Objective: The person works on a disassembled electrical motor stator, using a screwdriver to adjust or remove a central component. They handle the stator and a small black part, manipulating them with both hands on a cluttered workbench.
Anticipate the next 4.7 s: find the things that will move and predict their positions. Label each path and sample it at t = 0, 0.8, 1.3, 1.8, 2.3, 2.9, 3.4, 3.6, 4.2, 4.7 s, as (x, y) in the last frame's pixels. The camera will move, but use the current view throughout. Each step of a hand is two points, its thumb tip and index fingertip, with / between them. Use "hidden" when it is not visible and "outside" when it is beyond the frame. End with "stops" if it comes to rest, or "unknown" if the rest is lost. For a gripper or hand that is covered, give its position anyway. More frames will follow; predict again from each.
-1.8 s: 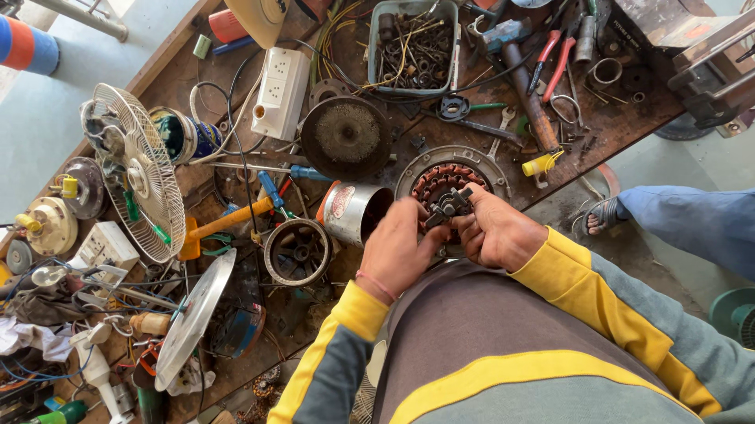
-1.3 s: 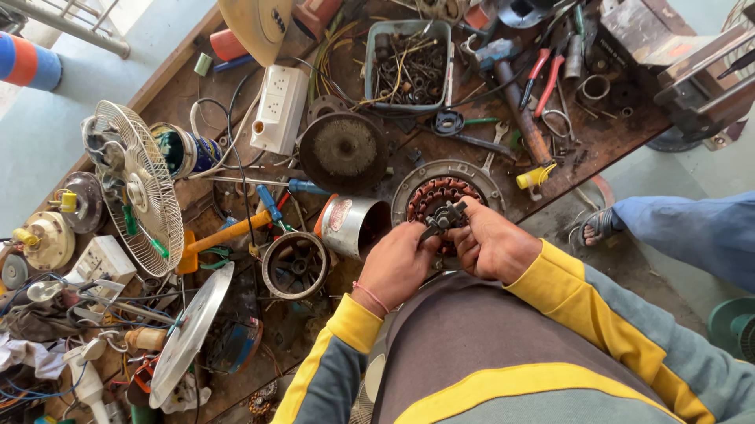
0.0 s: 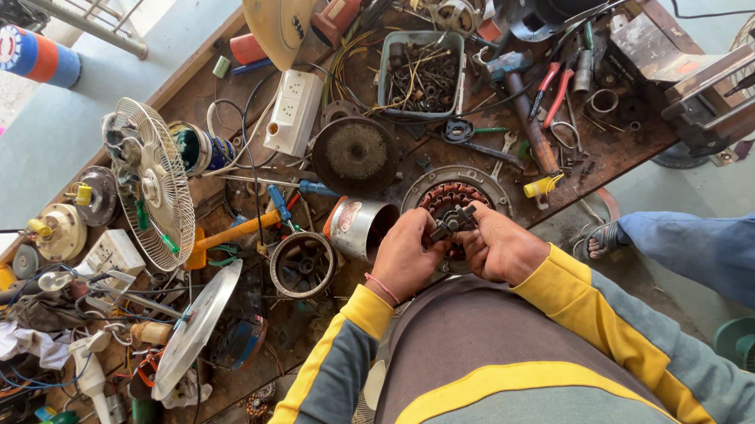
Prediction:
left hand: (447, 244)/(431, 233) (443, 244)/(433, 236) (439, 245)/(438, 238) (446, 244)/(437, 235) (446, 243)/(435, 230) (447, 242)/(436, 229) (451, 244)/(431, 224) (458, 241)/(442, 204) (445, 239)/(470, 193) (435, 226)/(473, 201)
right hand: (468, 203)/(464, 234) (472, 202)/(466, 233) (474, 203)/(462, 235) (476, 204)/(463, 236) (468, 204)/(460, 234) (470, 205)/(464, 232) (471, 203)/(466, 228) (470, 207)/(469, 225) (484, 210)/(487, 222) (482, 212)/(488, 222)

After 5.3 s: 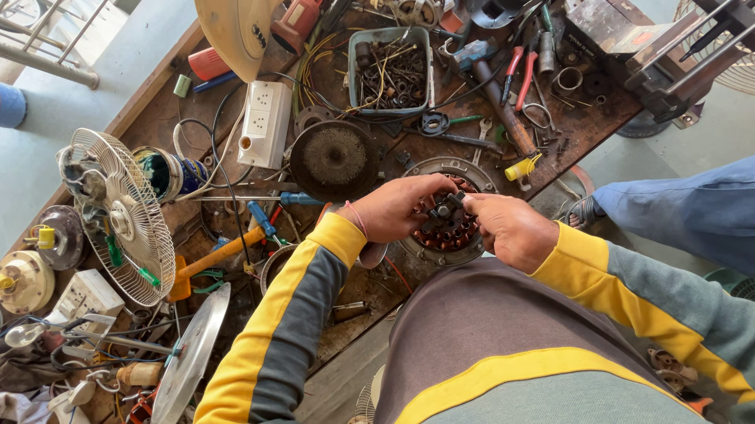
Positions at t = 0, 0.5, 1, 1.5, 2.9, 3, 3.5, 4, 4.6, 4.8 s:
left hand: (426, 222)/(455, 192) (431, 226)/(453, 192) (430, 227)/(449, 193) (431, 225)/(451, 191) (431, 225)/(453, 192) (432, 225)/(454, 192) (440, 230)/(431, 236) (443, 226)/(445, 239) (445, 234)/(438, 236) (443, 230)/(440, 234)

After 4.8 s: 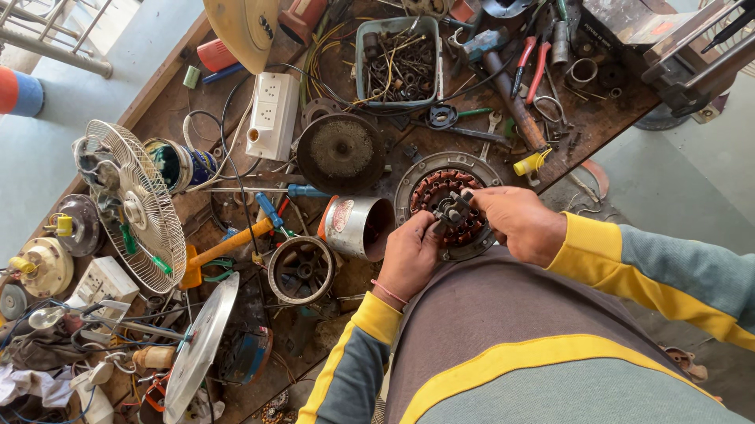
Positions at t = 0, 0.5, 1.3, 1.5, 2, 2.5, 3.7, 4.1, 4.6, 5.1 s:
black metal bearing puller: (453, 212) (446, 206) (448, 208) (447, 204) (458, 204) (473, 205) (493, 217) (478, 201) (477, 204) (468, 212)
left hand: (443, 224)/(440, 228) (445, 225)/(443, 225) (440, 232)/(435, 221) (451, 226)/(436, 184) (454, 215)/(450, 195) (478, 201)/(455, 212) (477, 215)/(469, 215) (298, 244)/(303, 244) (293, 232)/(295, 231) (289, 231)/(292, 232)
right hand: (470, 192)/(469, 198) (469, 195)/(469, 202) (470, 197)/(471, 206) (473, 194)/(474, 205) (487, 190)/(477, 204) (487, 195)/(472, 211) (487, 225)/(476, 213) (461, 184)/(462, 204) (461, 187)/(457, 205) (456, 193)/(453, 202)

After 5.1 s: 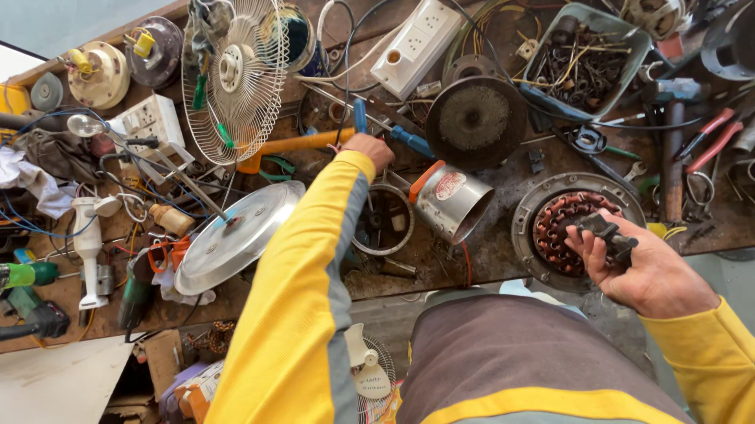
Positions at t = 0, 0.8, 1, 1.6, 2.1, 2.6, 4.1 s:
black metal bearing puller: (605, 238) (587, 228) (588, 230) (589, 228) (582, 226) (576, 225) (601, 224)
green-handled screwdriver: hidden (505, 187) (546, 247) (577, 241) (577, 256) (601, 279) (621, 263)
blue-handled screwdriver: (360, 117) (356, 90) stops
left hand: (377, 160)/(377, 162) (488, 217)/(498, 200) (518, 269)/(548, 236) (535, 258)/(581, 230) (545, 268)/(568, 246) (584, 309)/(595, 273) (615, 286)/(619, 263)
right hand: (605, 214)/(590, 221) (596, 204)/(584, 212) (599, 202)/(587, 209) (594, 206)/(587, 215) (591, 201)/(580, 212) (582, 225)/(556, 230) (614, 202)/(601, 209)

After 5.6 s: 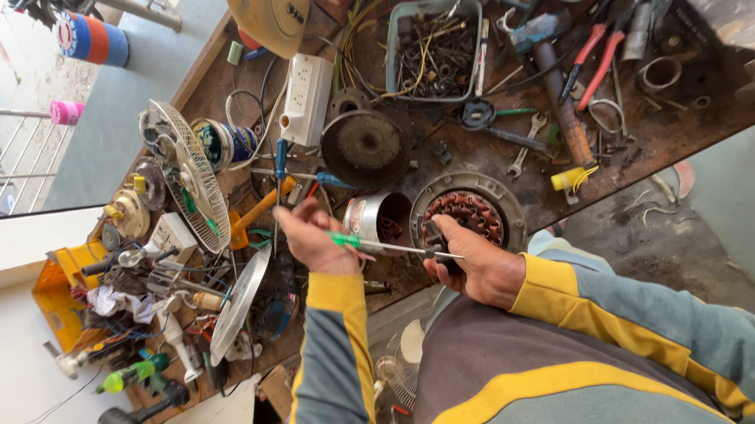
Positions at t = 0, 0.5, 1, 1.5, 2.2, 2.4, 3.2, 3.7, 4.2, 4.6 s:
black metal bearing puller: (439, 247) (442, 241) (438, 247) (434, 237) (442, 226) (453, 245) (438, 234) (426, 250) (442, 229) (413, 237)
green-handled screwdriver: (377, 245) (389, 228) (405, 183) (496, 278) (371, 215) (418, 158) (355, 246) (441, 294) (364, 228) (484, 286)
left hand: (274, 210)/(316, 203) (305, 164)/(323, 166) (404, 140)/(395, 141) (626, 366)/(556, 337) (346, 200)/(351, 191) (442, 125)/(422, 145) (323, 237)/(317, 224) (566, 377)/(524, 351) (335, 212)/(335, 191) (529, 303)/(504, 280)
right hand: (435, 215)/(427, 241) (439, 207)/(431, 237) (432, 216)/(427, 244) (437, 204)/(427, 232) (439, 196)/(432, 229) (437, 198)/(425, 218) (428, 211)/(427, 236) (435, 212)/(418, 229) (433, 204)/(430, 229) (433, 215)/(428, 231)

